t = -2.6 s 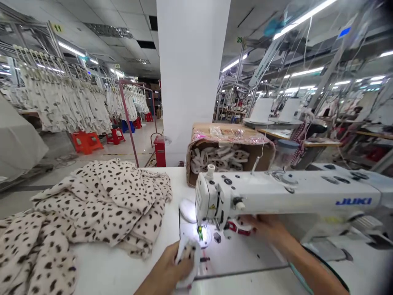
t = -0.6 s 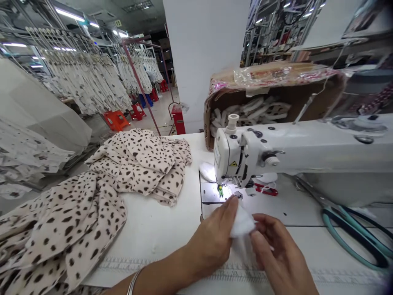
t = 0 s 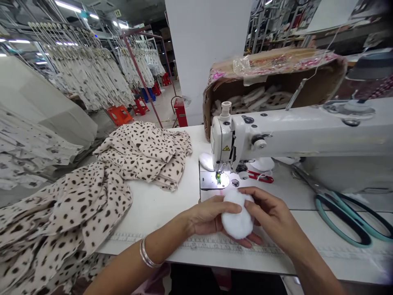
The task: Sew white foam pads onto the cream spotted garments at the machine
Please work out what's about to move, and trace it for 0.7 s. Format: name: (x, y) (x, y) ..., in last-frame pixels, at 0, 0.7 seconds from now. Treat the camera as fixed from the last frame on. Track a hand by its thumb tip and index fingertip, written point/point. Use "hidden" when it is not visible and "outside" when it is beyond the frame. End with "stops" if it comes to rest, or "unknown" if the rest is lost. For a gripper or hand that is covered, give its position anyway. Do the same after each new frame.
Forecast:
white foam pad with spotted center: (237, 215) (229, 207)
left hand: (244, 205)/(256, 209) (235, 198)/(240, 200)
right hand: (242, 198)/(236, 193) (233, 202)/(232, 192)

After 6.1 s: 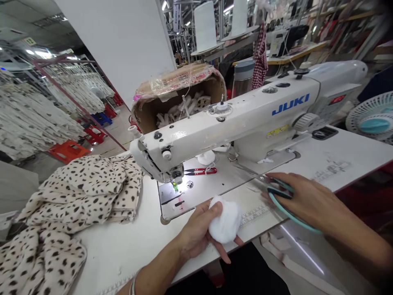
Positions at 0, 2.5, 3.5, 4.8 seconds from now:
large teal-handled scissors: (279, 193) (260, 170) stops
cream spotted garment: (43, 262) outside outside (123, 230)
left hand: (222, 199)/(232, 209) (126, 247)/(141, 234) (34, 181)/(44, 187) (171, 248)/(172, 248)
right hand: (266, 189)/(266, 178) (189, 224)/(189, 216) outside (206, 223)/(202, 216)

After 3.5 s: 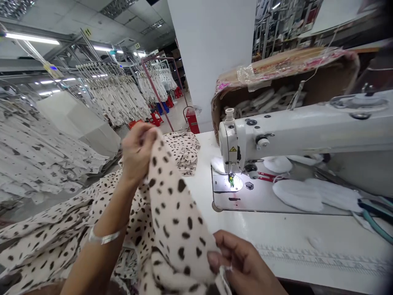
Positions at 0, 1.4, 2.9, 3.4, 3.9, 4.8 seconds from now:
cream spotted garment: (169, 221) (192, 192) (179, 189) (179, 186) (176, 189) (184, 184)
left hand: (159, 131)/(159, 138) (228, 229)/(227, 230) (228, 196)/(229, 194) (225, 198)/(225, 188) (225, 198)/(226, 192) (231, 197)/(237, 192)
right hand: (211, 252)/(207, 259) (280, 228)/(272, 218) unknown

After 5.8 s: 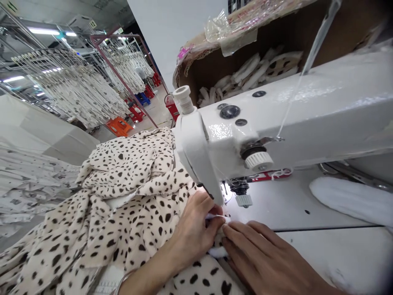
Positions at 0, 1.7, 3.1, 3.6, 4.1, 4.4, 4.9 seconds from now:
white foam pad with spotted center: (218, 235) (221, 234) (216, 218) (214, 210) (214, 207) stops
red thread snips: (267, 176) (267, 176) (232, 214) (232, 203) (230, 199) (230, 198) (246, 206)
cream spotted garment: (138, 229) (145, 230) (140, 225) (141, 223) (140, 220) (138, 221) (135, 224)
left hand: (219, 214)/(221, 218) (219, 242)/(232, 228) (214, 223)/(225, 214) (213, 213)/(222, 204) (212, 207)/(219, 203) (212, 205)/(217, 204) (210, 209)/(218, 203)
right hand: (244, 251)/(222, 240) (247, 278)/(244, 279) (244, 215)/(243, 218) (243, 201)/(256, 215) (245, 197)/(257, 209) (243, 195)/(259, 208) (244, 198)/(254, 210)

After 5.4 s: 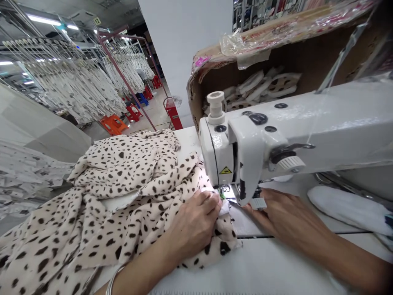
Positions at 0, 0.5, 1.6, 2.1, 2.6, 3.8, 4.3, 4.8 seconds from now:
white foam pad with spotted center: (221, 205) (220, 204) hidden hidden hidden hidden (182, 216) (189, 225)
red thread snips: (246, 206) (248, 209) (245, 211) (245, 210) (258, 184) (284, 198) stops
cream spotted garment: (144, 221) (143, 223) (140, 221) (133, 227) (123, 234) hidden (123, 257) (129, 246)
left hand: (218, 212)/(225, 206) (217, 214)/(226, 209) (220, 202)/(214, 211) (220, 201)/(214, 211) (220, 206)/(220, 207) unknown
right hand: (251, 200)/(260, 211) (252, 204)/(264, 217) (248, 217)/(237, 205) (252, 209)/(245, 202) (266, 189)/(258, 179) (245, 225)/(237, 219) (195, 232)/(192, 215) (196, 227)/(205, 245)

